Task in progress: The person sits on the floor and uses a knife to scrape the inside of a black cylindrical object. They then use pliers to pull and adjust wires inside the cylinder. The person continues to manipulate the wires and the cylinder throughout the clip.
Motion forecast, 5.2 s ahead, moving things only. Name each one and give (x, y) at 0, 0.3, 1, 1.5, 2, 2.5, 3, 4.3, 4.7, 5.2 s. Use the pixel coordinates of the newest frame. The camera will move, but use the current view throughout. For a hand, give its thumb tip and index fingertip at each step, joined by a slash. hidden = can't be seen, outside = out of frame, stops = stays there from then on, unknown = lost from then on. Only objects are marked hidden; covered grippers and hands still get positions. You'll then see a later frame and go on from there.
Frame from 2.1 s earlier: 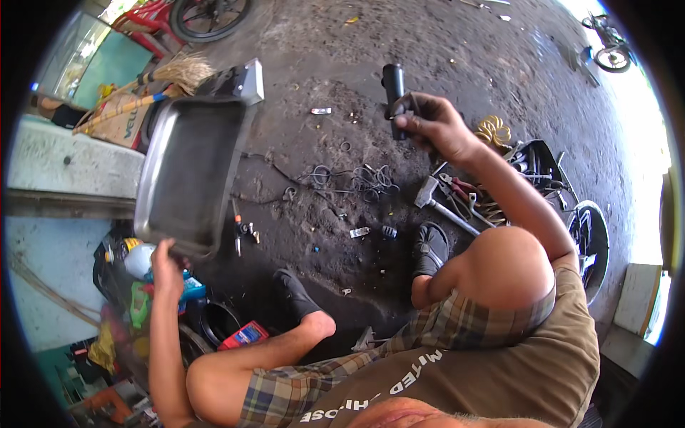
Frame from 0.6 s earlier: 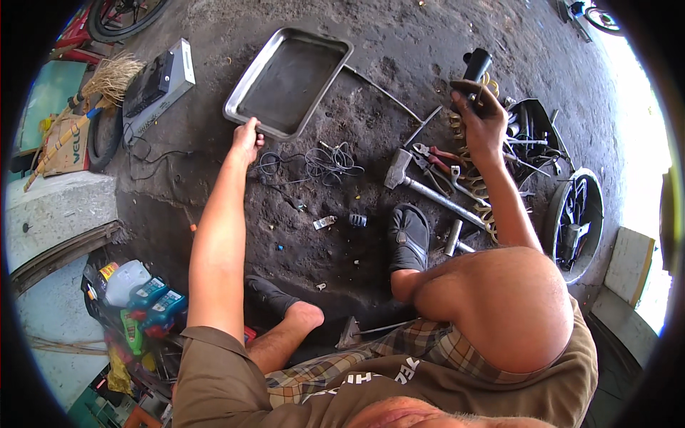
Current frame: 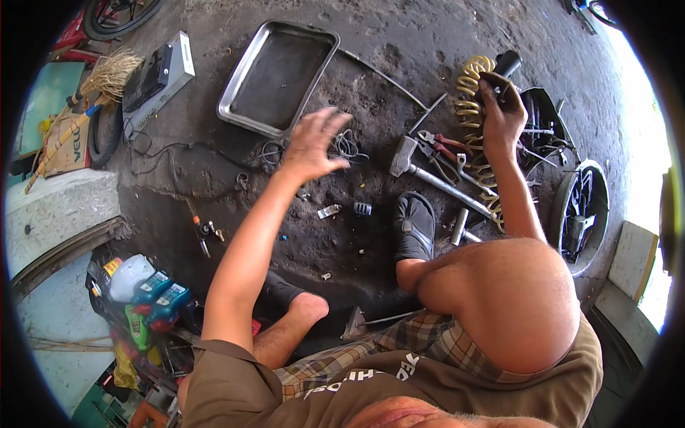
black cylindrical device with wires: (503, 71) (487, 66) (447, 84) (447, 84) (423, 93) (374, 131) (344, 149) (218, 214) (243, 200) (241, 204)
small knife: (496, 80) (478, 78) (439, 103) (439, 105) (418, 117) (371, 160) (349, 180) (332, 189) (304, 194) (305, 195)
tangled black cable: (340, 148) (297, 168) (193, 239) stops
black ribbed head piece: (363, 209) (363, 209) (363, 209) (306, 174) (260, 190) (231, 212) (249, 207) hidden hidden hidden
left hand: (345, 149)/(348, 116) (286, 166)/(296, 154) (297, 220)/(303, 202) (313, 184)/(308, 166) (272, 198)/(265, 193) (237, 227)/(229, 203) (249, 215)/(250, 193) (178, 204)/(207, 192) (208, 185)/(220, 166) (208, 194)/(208, 161)
right hand: (482, 83)/(484, 75) (464, 84)/(466, 75) (427, 112)/(426, 102) (427, 117)/(426, 108) (406, 132)/(406, 120) (366, 174)/(365, 159) (348, 197)/(343, 184) (305, 209)/(306, 209) (275, 233)/(261, 197) (285, 227)/(273, 197)

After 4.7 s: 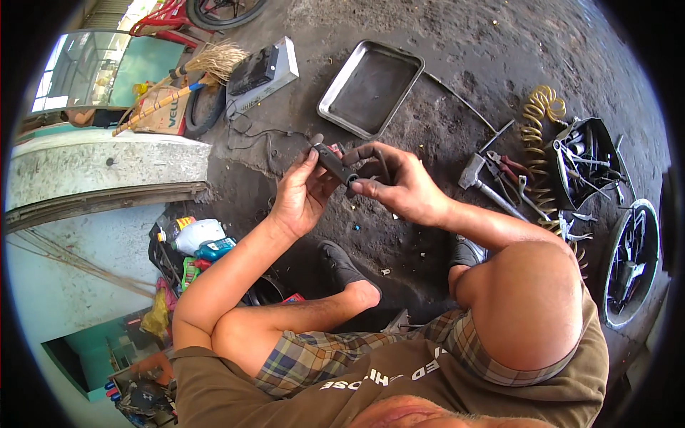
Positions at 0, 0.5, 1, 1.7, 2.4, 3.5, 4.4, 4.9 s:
black cylindrical device with wires: (335, 166) (333, 167) (326, 162) (336, 163) (340, 175) (318, 174) (307, 191) (312, 191)
small knife: (383, 167) (384, 170) (373, 184) (400, 177) (392, 202) (388, 195) (393, 188) (383, 189)
left hand: (310, 152)/(321, 141) (310, 153)/(314, 133) (303, 156)/(315, 147) (334, 175)/(306, 148) (354, 187)/(326, 152) (320, 187)/(304, 137) (280, 176)/(314, 144) (288, 169)/(316, 140)
right hand: (355, 190)/(350, 164) (364, 191)/(359, 168) (361, 184)/(351, 167) (381, 166)/(370, 163) (370, 176)/(366, 190) (384, 186)/(384, 193) (381, 183)/(381, 188) (373, 184)/(370, 190)

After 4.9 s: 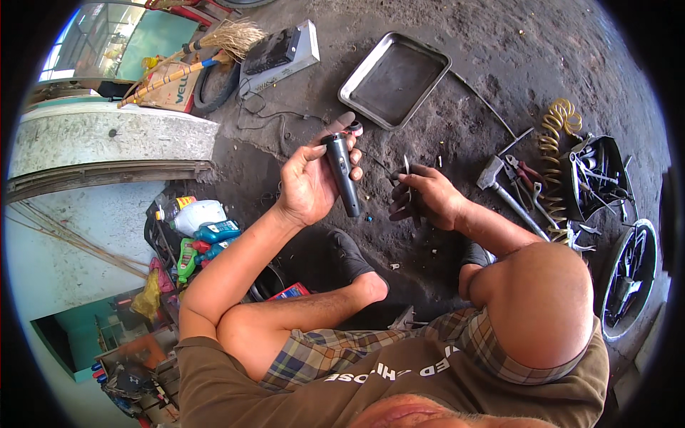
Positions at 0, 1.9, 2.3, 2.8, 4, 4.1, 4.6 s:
black cylindrical device with wires: (342, 173) (346, 159) (343, 162) (344, 171) (353, 176) (353, 176) (339, 171)
small knife: (409, 180) (396, 171) (404, 159) (394, 175) hidden hidden (373, 183)
left hand: (321, 147)/(351, 120) (339, 143)/(354, 127) (351, 172)/(357, 133) (340, 180)/(355, 159) (342, 182)/(366, 164) (340, 183)/(364, 164) (335, 175)/(353, 160)
right hand: (400, 174)/(395, 180) (387, 182)/(391, 191) (408, 163)/(400, 172) (408, 190)/(393, 167) (396, 192)/(390, 183) (393, 194)/(385, 182) (393, 196)/(369, 175)

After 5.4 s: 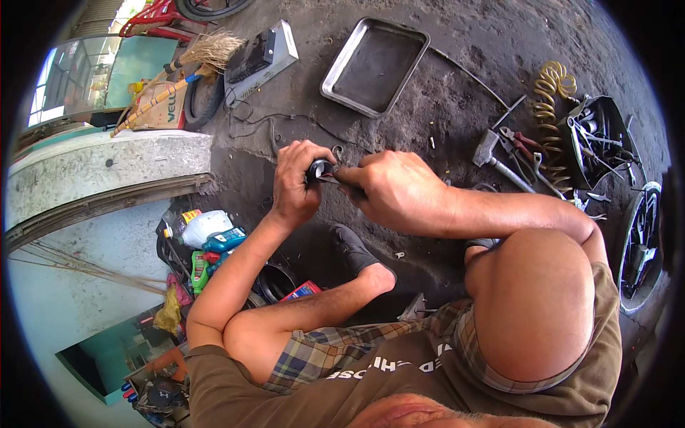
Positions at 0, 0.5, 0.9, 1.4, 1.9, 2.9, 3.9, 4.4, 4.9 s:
black cylindrical device with wires: (320, 171) (320, 173) (313, 166) (305, 175) (318, 170) (319, 178) stops
small knife: (337, 182) (334, 182) (340, 140) (358, 179) (349, 169) (348, 180) (349, 190) stops
left hand: (318, 169)/(328, 161) (320, 169)/(323, 163) (324, 174)/(323, 161) (315, 167)/(310, 162) (313, 168)/(321, 155) (336, 178)/(322, 173) (329, 176)/(316, 176) (324, 174)/(316, 173) (325, 180)/(318, 174)
right hand: (363, 193)/(360, 186) (363, 197)/(363, 189) (362, 163)/(353, 135) (364, 189)/(329, 163) (364, 182)/(346, 163) (360, 190)/(338, 177) (366, 192)/(361, 183) (364, 191)/(352, 177) (362, 196)/(360, 186)

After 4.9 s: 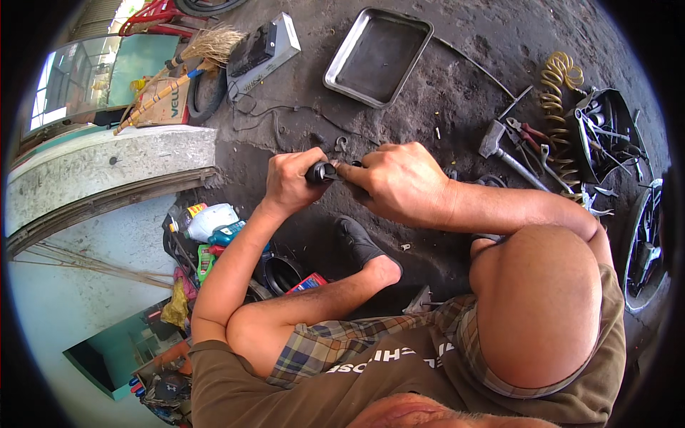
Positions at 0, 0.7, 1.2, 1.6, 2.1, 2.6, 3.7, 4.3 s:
black cylindrical device with wires: (320, 172) (334, 189) (340, 185) (302, 183) (310, 185) (314, 186) (325, 163) (328, 171)
small knife: (349, 185) (354, 187) (361, 190) (355, 144) (365, 148) (366, 152) (390, 133) (391, 133)
left hand: (328, 171)/(320, 166) (335, 184)/(340, 193) (346, 182)/(333, 182) (323, 172)/(311, 178) (324, 180)/(313, 178) (325, 178)/(315, 176) (328, 172)/(325, 149) (350, 179)/(341, 151)
right hand: (364, 187)/(362, 177) (361, 188)/(361, 194) (370, 195)/(362, 183) (370, 158)/(363, 138) (357, 180)/(352, 163) (359, 182)/(349, 172) (368, 178)/(359, 159) (366, 179)/(359, 154)

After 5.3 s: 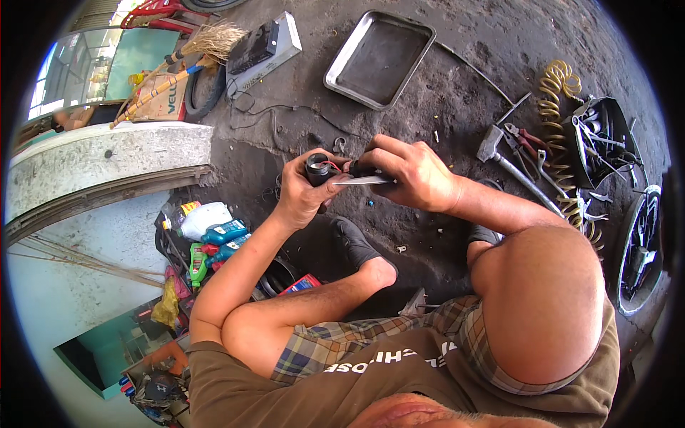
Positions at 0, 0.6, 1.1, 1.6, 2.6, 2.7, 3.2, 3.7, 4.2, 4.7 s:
black cylindrical device with wires: (319, 169) (320, 171) (315, 171) (314, 170) (324, 180) (321, 180) (313, 173) (318, 171) (336, 184) (340, 193)
small knife: (364, 180) (375, 145) (382, 134) (387, 137) (391, 152) (399, 141) (397, 128) (391, 135) (384, 147) (386, 151)
left hand: (347, 181)/(345, 168) (349, 183)/(348, 167) (339, 181)/(344, 164) (344, 184)/(343, 160) (358, 189)/(351, 167) (358, 192)/(355, 168) (336, 172)/(349, 151) (350, 185)/(345, 156) (362, 196)/(356, 168) (369, 203)/(352, 180)
right hand: (377, 188)/(366, 165) (379, 175)/(375, 164) (377, 163)/(373, 161) (371, 178)/(366, 152) (375, 184)/(376, 167) (385, 172)/(379, 160) (385, 162)/(371, 152) (375, 164)/(365, 159) (369, 184)/(373, 175) (370, 182)/(374, 176)

